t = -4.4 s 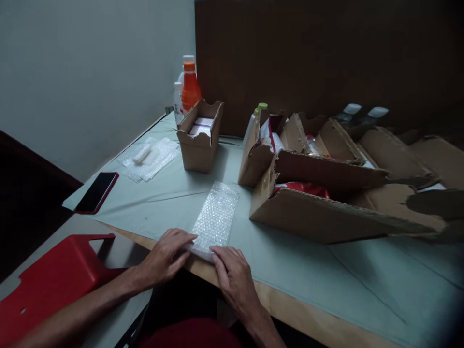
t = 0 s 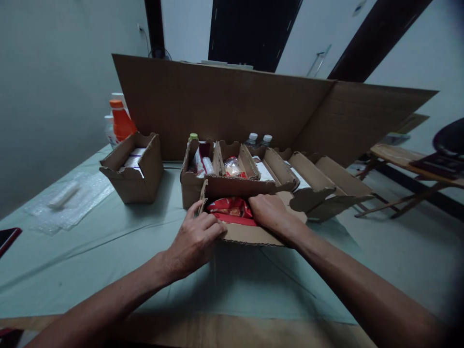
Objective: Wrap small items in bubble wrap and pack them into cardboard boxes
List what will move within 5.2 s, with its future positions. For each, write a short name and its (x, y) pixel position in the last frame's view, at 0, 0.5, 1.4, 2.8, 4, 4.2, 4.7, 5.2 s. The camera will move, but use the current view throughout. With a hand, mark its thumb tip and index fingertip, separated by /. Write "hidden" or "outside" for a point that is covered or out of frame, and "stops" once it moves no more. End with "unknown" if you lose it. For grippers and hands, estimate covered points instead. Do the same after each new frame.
cardboard box with red packets: (248, 216) (247, 218) (243, 238) (138, 232) (161, 191) (164, 181) (168, 171) (167, 170)
left hand: (218, 230)/(226, 232) (219, 228)/(228, 229) (206, 265)/(201, 236) (124, 296)/(95, 269) (173, 243)/(154, 216) (179, 222)/(162, 198) (181, 207)/(166, 185) (125, 179)/(129, 171)
right hand: (254, 204)/(251, 209) (259, 197)/(262, 208) (266, 262)/(264, 266) (179, 214)/(184, 193) (190, 207)/(184, 203) stops

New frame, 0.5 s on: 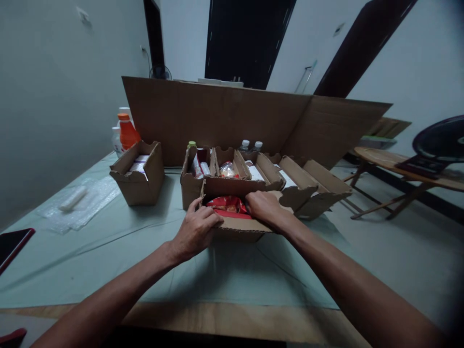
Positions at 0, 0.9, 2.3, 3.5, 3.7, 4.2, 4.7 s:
cardboard box with red packets: (239, 213) (237, 232) (144, 228) (163, 193) (166, 184) (169, 175) (169, 174)
left hand: (215, 221)/(223, 222) (204, 254)/(200, 230) (133, 280)/(107, 259) (175, 237)/(158, 213) (180, 219)/(165, 198) (182, 207)/(168, 187) (132, 182)/(135, 174)
right hand: (250, 195)/(253, 205) (258, 251)/(257, 257) (180, 212)/(185, 194) (190, 207)/(184, 204) stops

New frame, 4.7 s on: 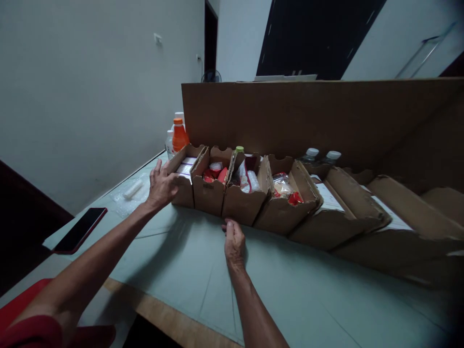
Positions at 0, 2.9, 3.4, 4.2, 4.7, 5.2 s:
cardboard box with white cartons: (185, 176) (263, 237) stops
bubble wrap sheet: (133, 189) (127, 190) (201, 271) (245, 347) (249, 313) (244, 300)
left hand: (177, 186)/(181, 179) (134, 185)/(131, 184) (175, 257)/(180, 258) (223, 327)/(234, 327) (205, 279)/(208, 273) (217, 289)/(219, 296)

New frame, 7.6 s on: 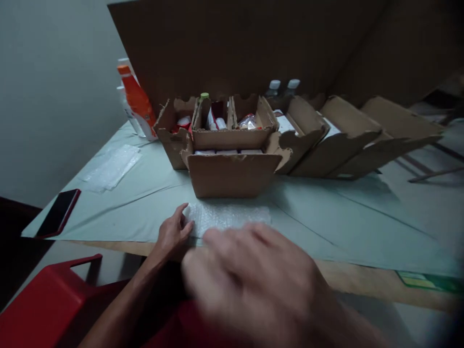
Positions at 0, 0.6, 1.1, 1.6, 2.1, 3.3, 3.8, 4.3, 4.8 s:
bubble wrap sheet: (228, 217) (238, 225) (219, 240) (193, 219) (212, 227) (243, 148) (238, 152) stops
left hand: (192, 222)/(189, 205) (192, 226)/(193, 208) (178, 220)/(181, 201) (168, 194)/(171, 180) (179, 200)/(181, 193) (200, 149)/(200, 158) (204, 146)/(206, 153) (210, 147)/(207, 156) (217, 178)/(209, 168)
right hand: (229, 250)/(216, 245) (281, 230)/(277, 218) (248, 243)/(246, 239) (206, 240)/(200, 224) (235, 234)/(237, 216) (281, 146)/(276, 151) unknown

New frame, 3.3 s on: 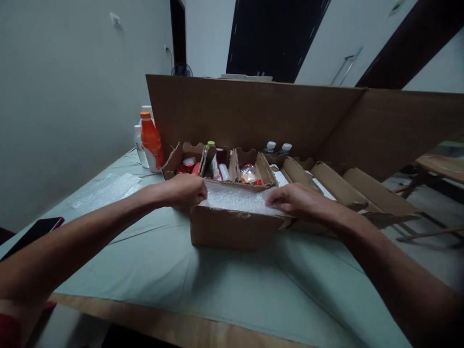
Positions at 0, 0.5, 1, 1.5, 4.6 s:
cardboard box with white cartons: (236, 218) (236, 218) (236, 218) (237, 220) (156, 172)
bubble wrap sheet: (238, 199) (233, 205) (157, 161) stops
left hand: (197, 196)/(196, 206) (202, 195)/(203, 202) (209, 203)/(204, 208) (211, 227)/(203, 212) (176, 208)/(162, 196)

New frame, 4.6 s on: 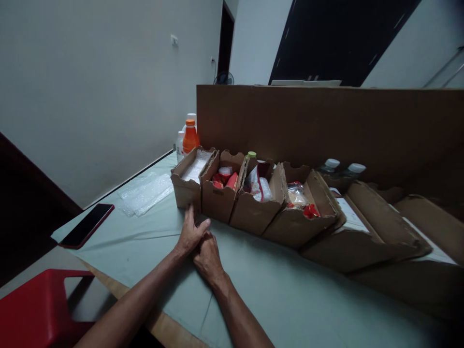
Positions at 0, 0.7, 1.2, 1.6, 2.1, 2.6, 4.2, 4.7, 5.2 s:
left hand: (207, 220)/(193, 204) (167, 234)/(170, 219) unknown

